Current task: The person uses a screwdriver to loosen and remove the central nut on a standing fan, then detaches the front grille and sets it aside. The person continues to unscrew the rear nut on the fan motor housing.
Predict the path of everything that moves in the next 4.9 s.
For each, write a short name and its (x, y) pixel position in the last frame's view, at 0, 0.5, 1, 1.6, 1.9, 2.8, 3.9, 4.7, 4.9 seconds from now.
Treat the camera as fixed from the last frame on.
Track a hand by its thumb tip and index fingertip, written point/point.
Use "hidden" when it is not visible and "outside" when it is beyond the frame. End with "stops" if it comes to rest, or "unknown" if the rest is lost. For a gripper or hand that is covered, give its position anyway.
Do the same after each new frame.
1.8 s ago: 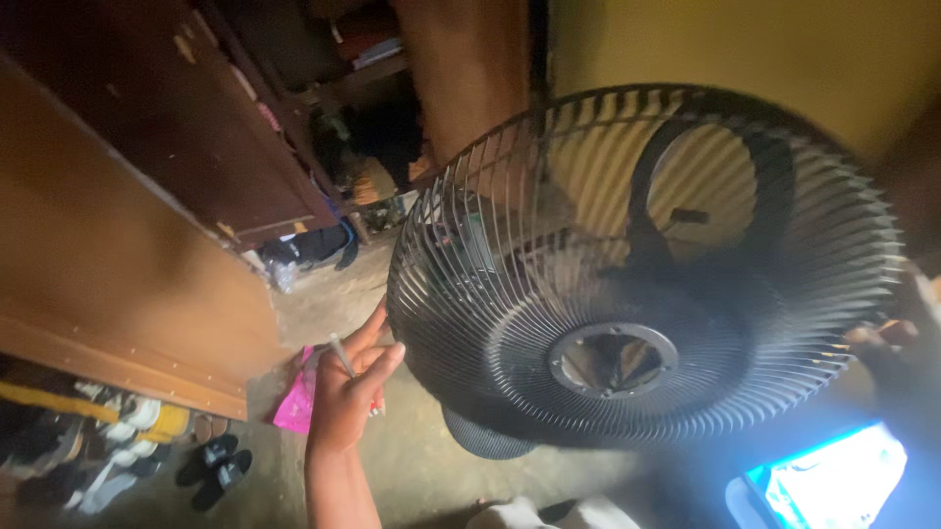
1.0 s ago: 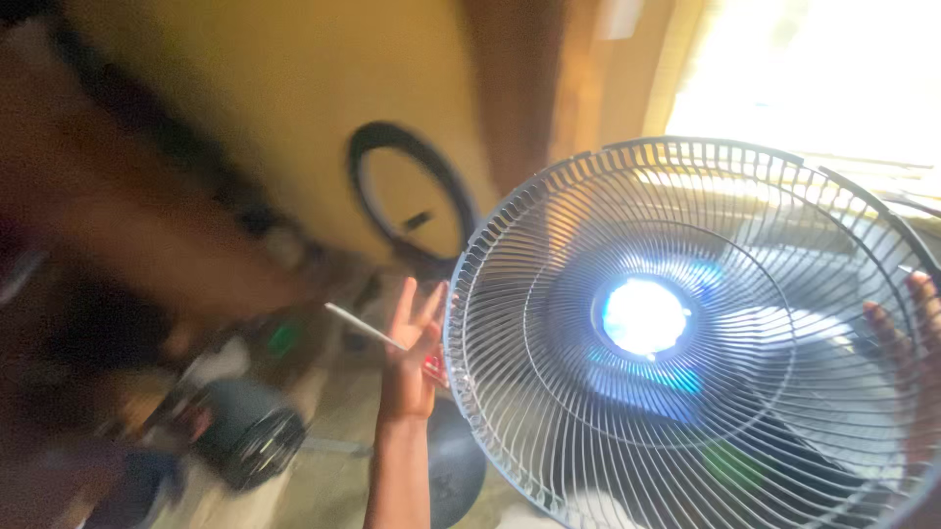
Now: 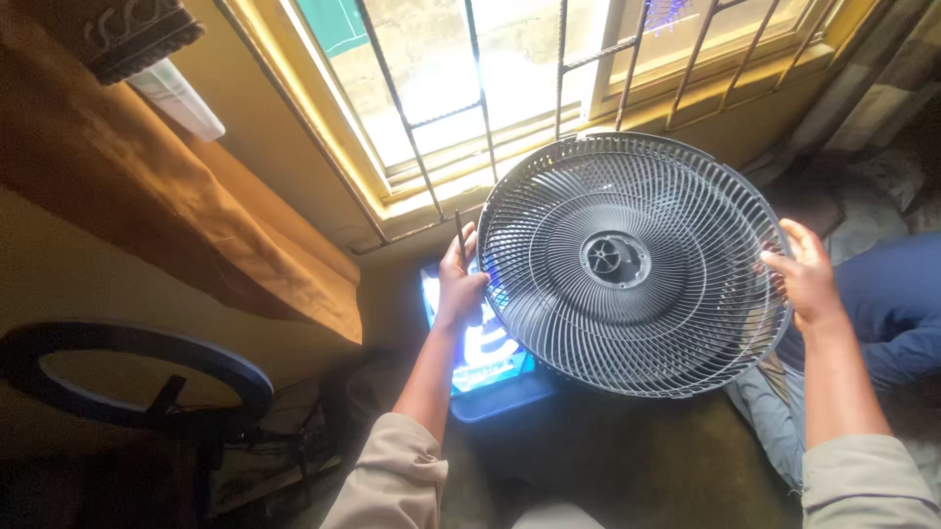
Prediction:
red-handled screwdriver: (466, 270) (463, 269) (428, 317) outside outside outside outside outside outside
left hand: (483, 279)/(472, 226) (492, 264)/(472, 228) (445, 291)/(439, 268) outside outside outside outside outside outside
right hand: (765, 254)/(781, 221) (735, 264)/(753, 229) (647, 260)/(660, 210) outside outside outside outside outside outside

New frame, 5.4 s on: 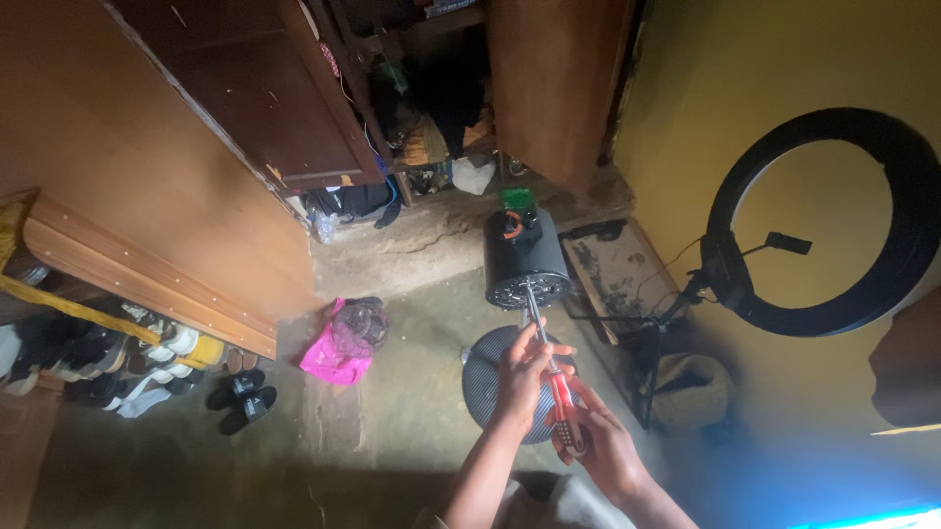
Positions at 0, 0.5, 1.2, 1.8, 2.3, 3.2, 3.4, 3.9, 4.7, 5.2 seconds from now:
red-handled screwdriver: (556, 372) (564, 376) (574, 387) (573, 383) (571, 379) (566, 363) (568, 352) (560, 350) stops
left hand: (548, 343)/(544, 319) (514, 342)/(521, 338) (547, 340)/(548, 324) (541, 334)/(543, 321) (541, 333)/(544, 318) (523, 318)/(528, 306) (520, 318)/(530, 320) (554, 323)/(551, 327) (554, 325)/(557, 326) (549, 322)/(558, 320)
right hand: (574, 405)/(558, 380) (583, 411)/(564, 386) (592, 416)/(578, 393) (591, 413)/(577, 391) (587, 413)/(572, 392) (567, 404)/(574, 366) (572, 396)/(571, 356) (590, 383)/(568, 376) (587, 385)/(561, 379) (582, 380)/(562, 363)

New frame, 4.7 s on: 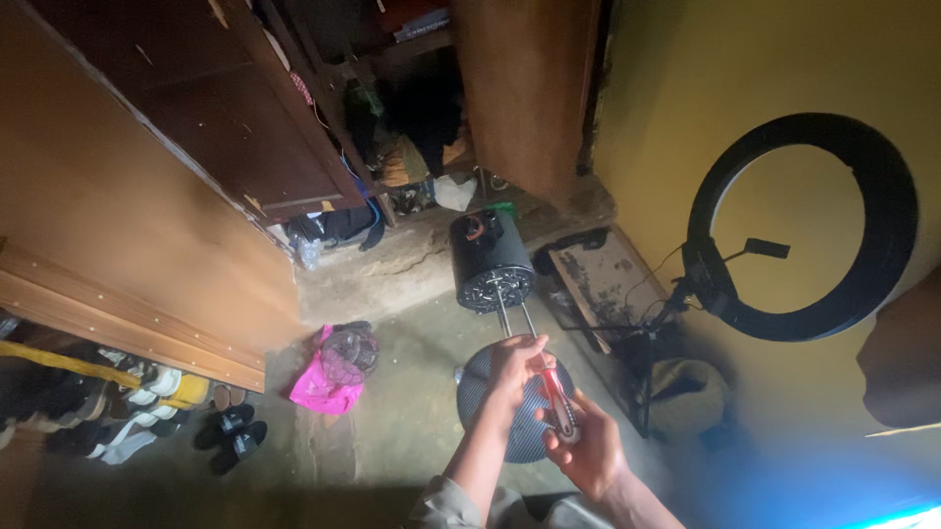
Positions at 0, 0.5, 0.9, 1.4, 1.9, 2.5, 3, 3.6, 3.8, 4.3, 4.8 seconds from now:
right hand: (577, 400)/(551, 396) (571, 396)/(550, 380) (567, 401)/(564, 383) (563, 405)/(569, 395) (561, 403)/(559, 391) (556, 406)/(555, 387) (559, 407)/(558, 388) (558, 408)/(563, 388) (551, 412)/(566, 383) (559, 403)/(569, 385) (553, 415)/(565, 387)

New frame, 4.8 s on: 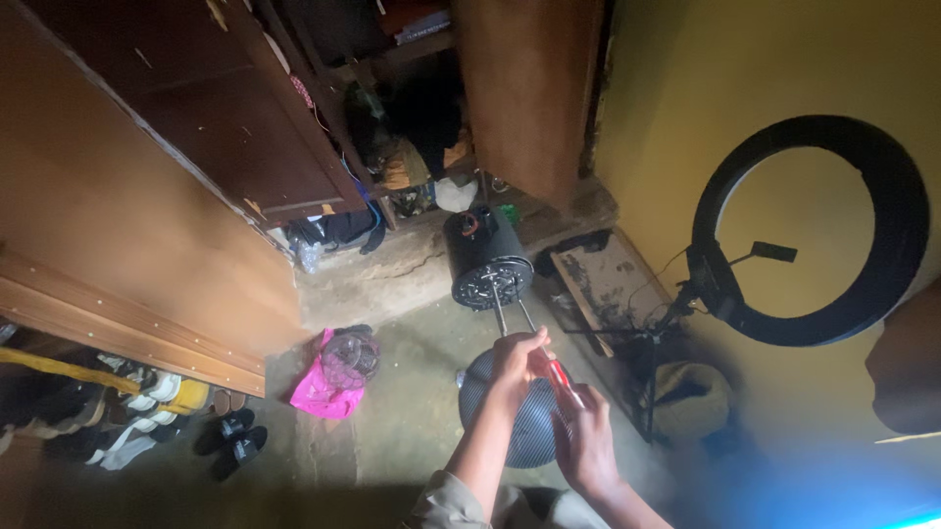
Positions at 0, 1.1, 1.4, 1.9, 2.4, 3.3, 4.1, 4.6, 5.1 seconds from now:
left hand: (543, 330)/(546, 338) (537, 323)/(545, 329) (529, 319)/(540, 321) (516, 306)/(523, 303) stops

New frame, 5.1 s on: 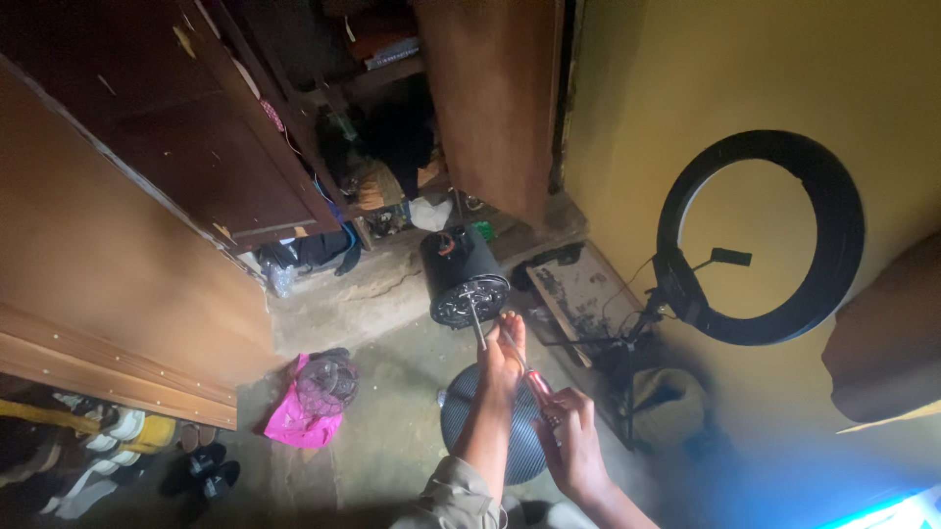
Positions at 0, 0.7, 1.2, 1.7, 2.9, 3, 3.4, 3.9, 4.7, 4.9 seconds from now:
right hand: (537, 424)/(548, 404) (542, 414)/(554, 390) (549, 420)/(554, 399) (552, 426)/(555, 406) (544, 413)/(560, 391) (546, 420)/(552, 401) (544, 419)/(566, 396) (547, 417)/(552, 403) (545, 413)/(562, 392) (538, 423)/(563, 400)

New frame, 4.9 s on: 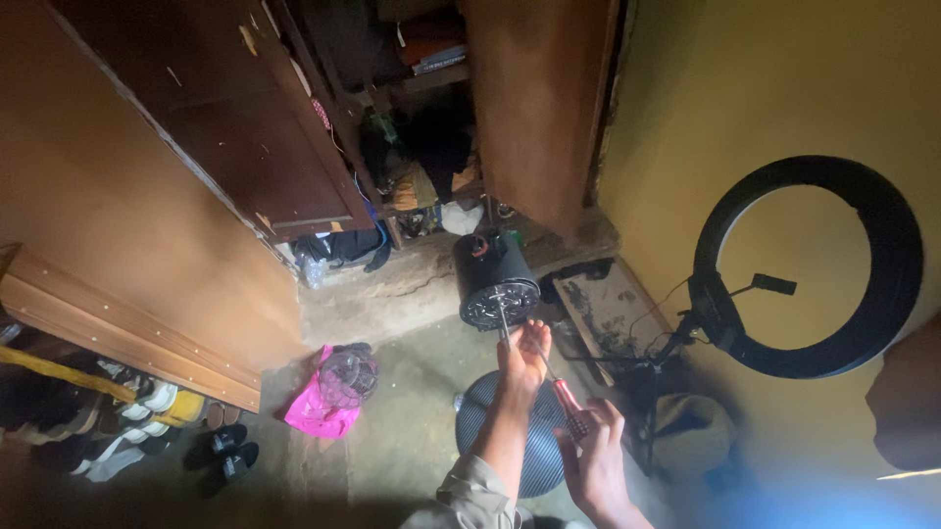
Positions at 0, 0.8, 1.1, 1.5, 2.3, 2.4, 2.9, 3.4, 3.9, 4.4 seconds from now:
red-handled screwdriver: (556, 381) (565, 391) (574, 396) (572, 387) (574, 382) (575, 381) (575, 379) (575, 380) (566, 406) (548, 404)
left hand: (522, 324)/(529, 322) (526, 329)/(532, 328) (523, 329)/(529, 332) (528, 334)/(535, 339) (533, 334)/(535, 336) (534, 335)/(534, 334) (532, 331)/(537, 335) (513, 353)/(518, 356) (512, 358)/(522, 353) (502, 355)/(509, 350)
right hand: (558, 434)/(586, 414) (579, 447)/(583, 438) (591, 452)/(597, 438) (586, 444)/(594, 430) (589, 436)/(596, 428) (589, 434)/(597, 424) (592, 434)/(597, 426) (593, 432)/(600, 422) (602, 435)/(606, 434) (583, 437)/(587, 437)

